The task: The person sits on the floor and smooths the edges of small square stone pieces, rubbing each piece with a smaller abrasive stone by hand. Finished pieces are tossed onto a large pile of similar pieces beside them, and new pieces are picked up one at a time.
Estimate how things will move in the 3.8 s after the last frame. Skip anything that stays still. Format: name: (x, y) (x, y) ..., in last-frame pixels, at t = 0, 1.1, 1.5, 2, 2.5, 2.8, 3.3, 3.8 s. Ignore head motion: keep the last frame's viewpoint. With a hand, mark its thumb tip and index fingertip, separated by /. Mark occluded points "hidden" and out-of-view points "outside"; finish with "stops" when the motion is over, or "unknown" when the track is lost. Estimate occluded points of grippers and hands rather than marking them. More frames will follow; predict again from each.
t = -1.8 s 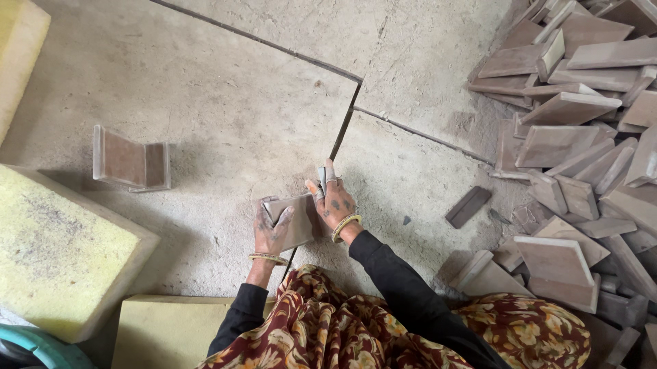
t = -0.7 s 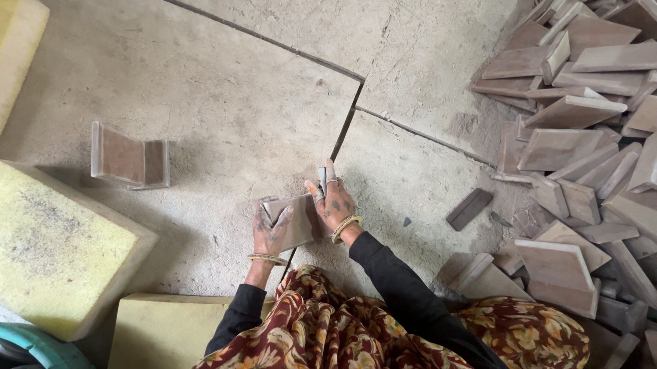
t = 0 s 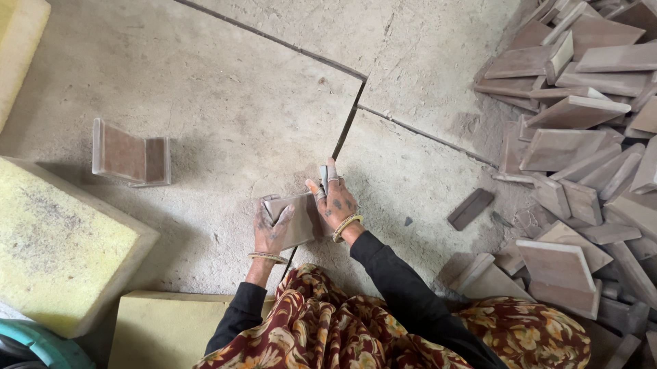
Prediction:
small gray abrasive pad: (323, 176) (324, 175) (325, 175) (327, 176) (326, 175) (325, 176) (333, 209) (360, 219)
right hand: (310, 185)/(335, 157) (311, 185)/(335, 157) (311, 185)/(335, 157) (311, 184)/(335, 157) (316, 187)/(336, 158) (313, 185)/(334, 161) (320, 220)/(344, 189) (352, 229)/(362, 209)

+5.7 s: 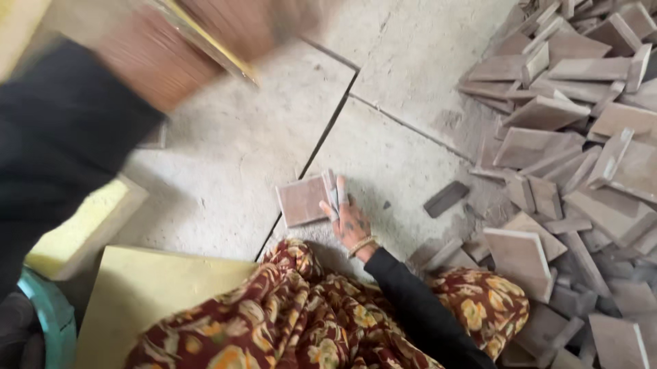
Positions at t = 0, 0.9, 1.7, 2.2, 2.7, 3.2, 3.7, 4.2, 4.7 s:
small gray abrasive pad: (335, 201) (322, 218) (323, 217) (339, 225) (335, 220) (337, 221) stops
left hand: (313, 88)/(320, 30) (388, 56)/(389, 67) (408, 85)/(457, 34) (475, 137)/(489, 130) (382, 26)/outside (366, 75)/(362, 38) (376, 51)/(371, 18) (381, 45)/(379, 9) (395, 73)/(398, 58)
right hand: (328, 211)/(343, 184) (316, 233)/(331, 200) (319, 235)/(331, 200) (331, 235)/(340, 197) (332, 233)/(333, 193) (329, 232)/(335, 195) stops

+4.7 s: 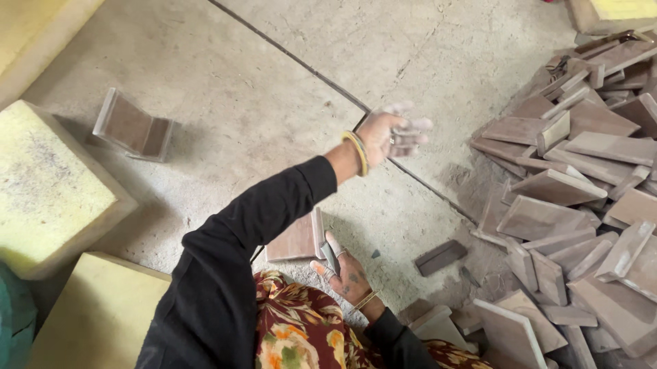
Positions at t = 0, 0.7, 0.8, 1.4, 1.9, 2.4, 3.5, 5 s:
left hand: (404, 121)/(410, 105) (411, 148)/(422, 151) (414, 135)/(430, 147) (345, 173)/(348, 136) (437, 39)/(450, 45) (543, 30)/(546, 11) (275, 265)/(287, 213) (281, 268)/(290, 213)

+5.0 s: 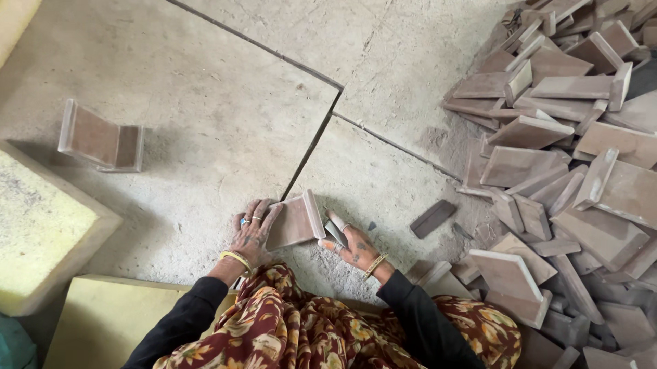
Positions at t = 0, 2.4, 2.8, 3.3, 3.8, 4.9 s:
brown square piece with a raised end: (293, 221) (293, 213) (302, 208) (304, 210) (299, 211) (305, 207)
small gray abrasive pad: (336, 234) (323, 190) (331, 176) (344, 224) (333, 193) (363, 234)
left hand: (280, 259)/(280, 204) (274, 195)/(278, 188) (305, 192)/(297, 182) (301, 195)/(286, 186) (302, 202)/(280, 193) (305, 207)/(293, 191)
right hand: (322, 244)/(330, 209) (319, 212)/(318, 193) (321, 183)/(333, 175) (334, 227)/(360, 202) (321, 200)/(342, 175) (349, 229)/(366, 205)

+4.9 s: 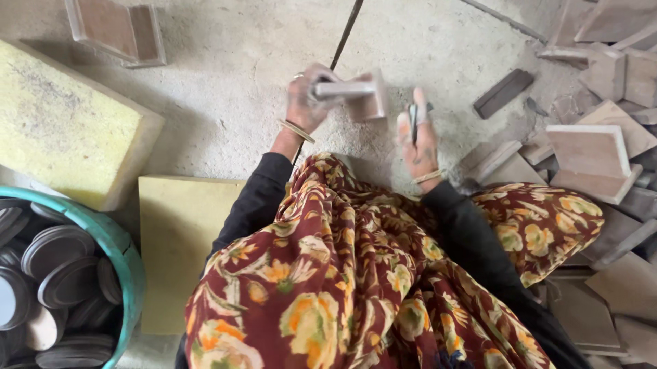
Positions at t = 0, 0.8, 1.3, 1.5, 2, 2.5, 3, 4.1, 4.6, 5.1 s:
brown square piece with a raised end: (350, 92) (354, 95) (350, 97) (347, 99) (354, 98) (365, 103) (370, 102) (362, 97) (356, 98) (341, 101)
small gray abrasive pad: (414, 121) (372, 94) (369, 84) (368, 70) (379, 96) (402, 96) (397, 70) hidden hidden hidden
left hand: (347, 95)/(333, 77) (346, 90)/(331, 86) (346, 91)/(334, 83) (345, 94)/(332, 88) (354, 106)/(337, 99) (364, 110)/(349, 99) (366, 110)/(353, 90) (365, 95)/(345, 86) (352, 104)/(340, 84) (337, 107)/(319, 97)
right hand: (398, 116)/(416, 87) (367, 104)/(374, 84) (365, 98)/(369, 80) (364, 86)/(368, 66) (376, 111)/(390, 87) (392, 91)/(411, 62) (382, 76)/(406, 43) (385, 93)/(400, 68) (382, 94)/(383, 70) (370, 118)/(371, 100)

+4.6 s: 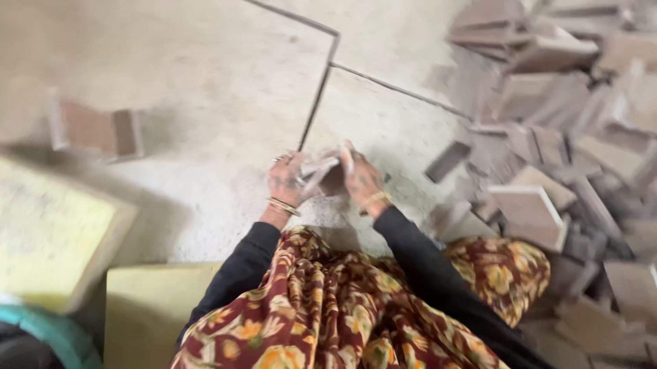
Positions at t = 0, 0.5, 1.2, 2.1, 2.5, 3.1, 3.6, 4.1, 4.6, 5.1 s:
brown square piece with a raised end: (324, 171) (311, 175) (322, 170) (334, 170) (335, 164) (304, 165) (304, 170) (298, 171) (293, 171) (283, 173)
small gray abrasive pad: hidden hidden (387, 181) hidden hidden (349, 182) (338, 155) (334, 155) (329, 156) (320, 168)
left hand: (321, 177)/(309, 160) (307, 181)/(290, 173) (318, 172)/(296, 170) (336, 172)/(321, 158) (330, 169)/(314, 151) (313, 190)/(292, 150) (300, 162)/(275, 153) (298, 163)/(272, 154) (292, 164)/(267, 155) (259, 153)/(257, 153)
right hand: (347, 165)/(345, 144) (339, 186)/(338, 170) (373, 179)/(377, 158) (354, 148)/(353, 145) (363, 188)/(371, 181) (351, 166)/(348, 166) (336, 165)/(340, 146) (332, 165)/(339, 163) (326, 171)/(333, 164) (317, 183)/(324, 165)

